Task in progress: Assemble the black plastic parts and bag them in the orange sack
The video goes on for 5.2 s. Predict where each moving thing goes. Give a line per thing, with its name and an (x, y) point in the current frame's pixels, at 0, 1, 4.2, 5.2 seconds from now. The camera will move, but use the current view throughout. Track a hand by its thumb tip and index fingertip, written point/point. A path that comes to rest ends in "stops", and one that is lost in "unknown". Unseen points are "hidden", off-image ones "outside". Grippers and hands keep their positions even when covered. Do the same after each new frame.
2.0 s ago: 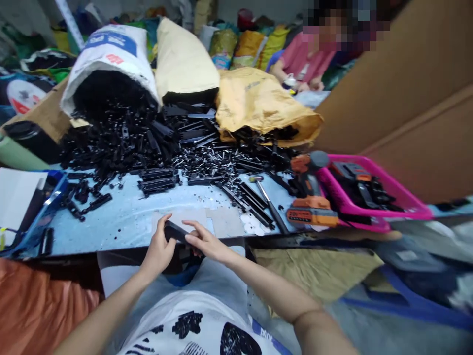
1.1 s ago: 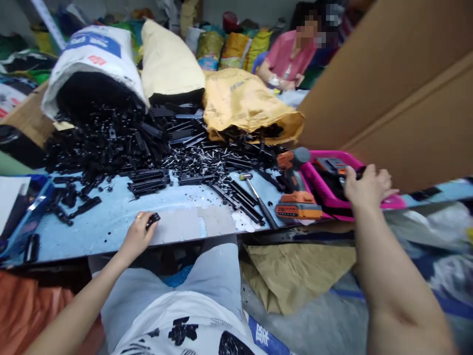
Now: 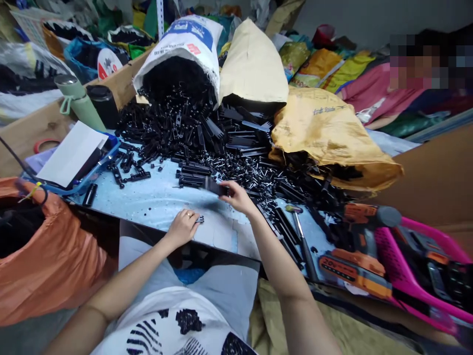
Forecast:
short black plastic hinge piece: (199, 219) (205, 222) hidden (182, 231)
black plastic forked plate: (215, 186) (216, 223) (204, 235) (198, 224)
long black plastic arm: hidden (242, 194) hidden (232, 196)
left hand: (197, 223)/(200, 216) (205, 229)/(210, 216) (194, 233)/(206, 223) (76, 149)/(72, 147)
right hand: (221, 196)/(218, 184) (213, 229)/(210, 210) unknown

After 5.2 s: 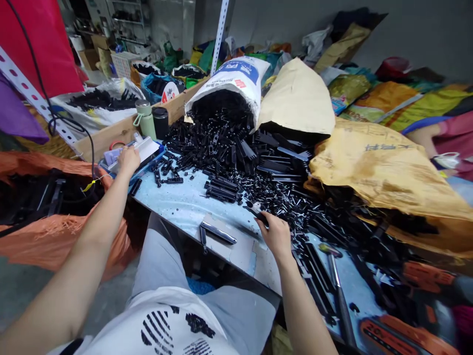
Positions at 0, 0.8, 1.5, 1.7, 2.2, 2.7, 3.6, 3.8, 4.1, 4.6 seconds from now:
long black plastic arm: (258, 215) (258, 222) (255, 255) (259, 257) (271, 251) (262, 246) stops
left hand: (138, 149)/(135, 147) (150, 152)/(137, 145) (229, 240)/(238, 233) (237, 257)/(237, 237) (234, 252)/(235, 236) (237, 251)/(234, 236) (206, 216)/(202, 216) (207, 219)/(203, 218) (212, 227)/(208, 224) (209, 223)/(206, 215)
right hand: (258, 218)/(260, 213) (259, 228)/(262, 221) (245, 261)/(247, 258) (241, 258)/(243, 257) (244, 251)/(247, 251) (245, 247)/(250, 249) (252, 208)/(251, 204) (256, 217)/(254, 216) (247, 238)/(247, 239) (243, 241)/(239, 244)

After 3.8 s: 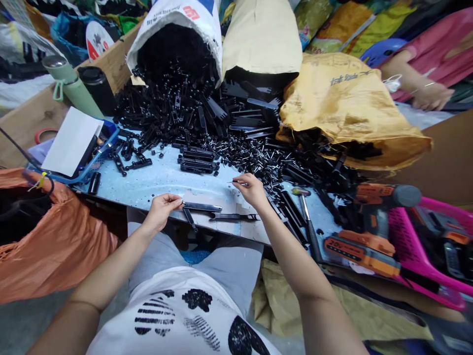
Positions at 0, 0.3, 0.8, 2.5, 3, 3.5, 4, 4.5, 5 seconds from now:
small hammer: (309, 225) (309, 225) (309, 225) (305, 215) (260, 226) (320, 213) (328, 226) stops
black plastic forked plate: (201, 207) (204, 208) (202, 208) (209, 204) (208, 203) (211, 203) (215, 200) (209, 210) (225, 296)
long black plastic arm: (234, 217) (234, 217) (234, 217) (234, 217) (234, 217) (234, 217) (241, 213) (242, 226) (277, 324)
left hand: (184, 200)/(180, 200) (192, 206)/(187, 204) (188, 203)/(183, 195) (203, 208)/(214, 203) (204, 208)/(215, 203) (208, 211)/(215, 203) (217, 208)/(213, 197) (212, 204)/(201, 205) (211, 335)/(237, 285)
right hand: (234, 183)/(233, 181) (229, 206)/(229, 206) (225, 210)/(222, 213) (299, 219)/(295, 223) (263, 242)/(266, 246) (313, 225)/(319, 229) (230, 210)/(240, 206) (232, 227)/(244, 222) (256, 309)/(220, 265)

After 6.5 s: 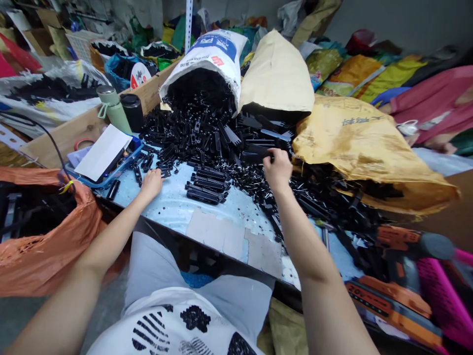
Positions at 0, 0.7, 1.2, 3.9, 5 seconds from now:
short black plastic hinge piece: (162, 175) (197, 214) (214, 230) hidden hidden
black plastic forked plate: (265, 156) (214, 248) (229, 236) (215, 228) (209, 226)
long black plastic arm: hidden hidden hidden (311, 199) (236, 249)
left hand: (164, 179)/(162, 175) (196, 216)/(197, 212) (216, 229)/(219, 215) (215, 230)/(225, 226) (225, 236)/(229, 229)
right hand: (269, 158)/(269, 152) (215, 255)/(212, 240) (226, 225)/(219, 210) (309, 202)/(313, 196) (237, 255)/(242, 252)

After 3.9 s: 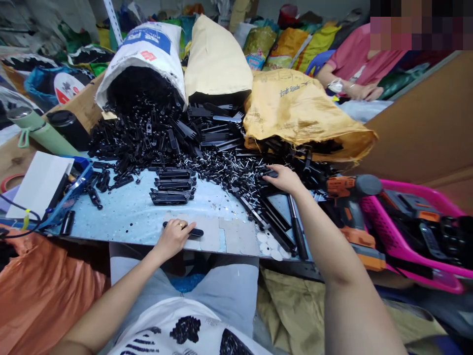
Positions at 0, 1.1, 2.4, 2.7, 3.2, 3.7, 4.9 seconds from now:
long black plastic arm: (271, 174) (216, 242) (218, 234) (217, 235) (217, 235) (217, 235) (221, 234)
left hand: (186, 232)/(195, 225) (195, 235)/(199, 227) (222, 209)/(224, 204) (211, 201)/(213, 200) (156, 226)/(161, 228) (163, 227)/(168, 227) (201, 247)/(197, 230)
right hand: (266, 177)/(269, 171) (210, 250)/(216, 245) (227, 226)/(226, 219) (230, 197)/(226, 193) (206, 220)/(207, 218) (205, 229)/(204, 229) (207, 245)/(200, 230)

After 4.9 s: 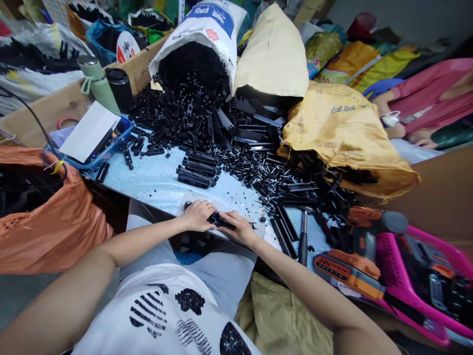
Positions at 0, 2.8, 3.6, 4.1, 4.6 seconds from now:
black plastic forked plate: (204, 211) (176, 232) (182, 215) (198, 201) (193, 202)
long black plastic arm: (231, 224) hidden (216, 218) (223, 206) (220, 212)
left hand: (215, 226)/(214, 212) (165, 229)/(159, 225) (185, 207)/(173, 210) (200, 200)/(190, 199) (189, 212)/(199, 202)

